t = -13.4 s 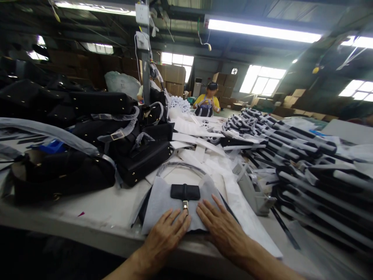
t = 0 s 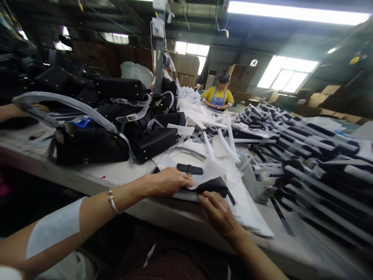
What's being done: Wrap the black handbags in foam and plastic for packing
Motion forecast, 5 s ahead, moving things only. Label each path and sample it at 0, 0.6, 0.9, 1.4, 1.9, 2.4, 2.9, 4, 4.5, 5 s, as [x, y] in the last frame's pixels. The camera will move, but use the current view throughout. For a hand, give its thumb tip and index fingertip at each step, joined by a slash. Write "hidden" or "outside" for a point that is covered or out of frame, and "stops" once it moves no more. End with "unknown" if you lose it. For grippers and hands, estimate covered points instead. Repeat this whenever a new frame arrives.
black handbag with white foam sheet: [189, 176] [185, 175] [186, 172] [187, 173] [187, 175] [182, 168] [180, 169] [177, 168] [176, 170] [174, 172]
clear plastic sleeve: hidden hidden hidden hidden hidden hidden hidden [240, 195] [240, 195] [238, 203]
left hand: [183, 186]/[191, 188] [188, 193]/[194, 186] [188, 192]/[194, 184] [187, 197]/[195, 188] [189, 194]/[196, 185] [181, 178]/[193, 173] [186, 181]/[194, 173] [173, 183]/[183, 179] unknown
right hand: [206, 202]/[197, 197] [204, 192]/[198, 180] [210, 188]/[199, 182] [211, 193]/[200, 185] [198, 203]/[200, 181] [205, 183]/[198, 169] [204, 182]/[194, 174] [197, 191]/[191, 181] [227, 159]/[226, 161] [225, 173]/[224, 172]

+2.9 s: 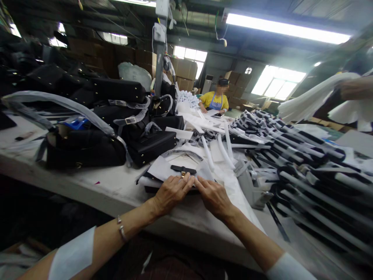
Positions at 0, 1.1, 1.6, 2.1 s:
clear plastic sleeve: hidden [238, 200] [238, 200] [236, 208]
left hand: [186, 187]/[193, 178] [173, 190]/[183, 185] unknown
right hand: [203, 188]/[193, 179] [197, 198]/[191, 187] [226, 164]/[224, 166] [222, 178]/[222, 177]

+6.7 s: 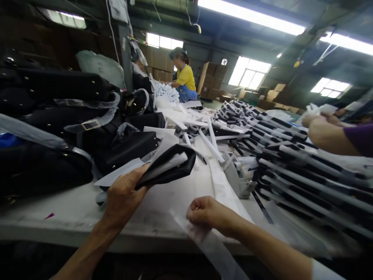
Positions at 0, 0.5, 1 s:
black handbag with white foam sheet: [156, 168] [154, 168] [163, 162]
clear plastic sleeve: [210, 247] [204, 224] [201, 209]
left hand: [149, 179]/[149, 166] [139, 183]/[138, 166] [148, 177]/[148, 162]

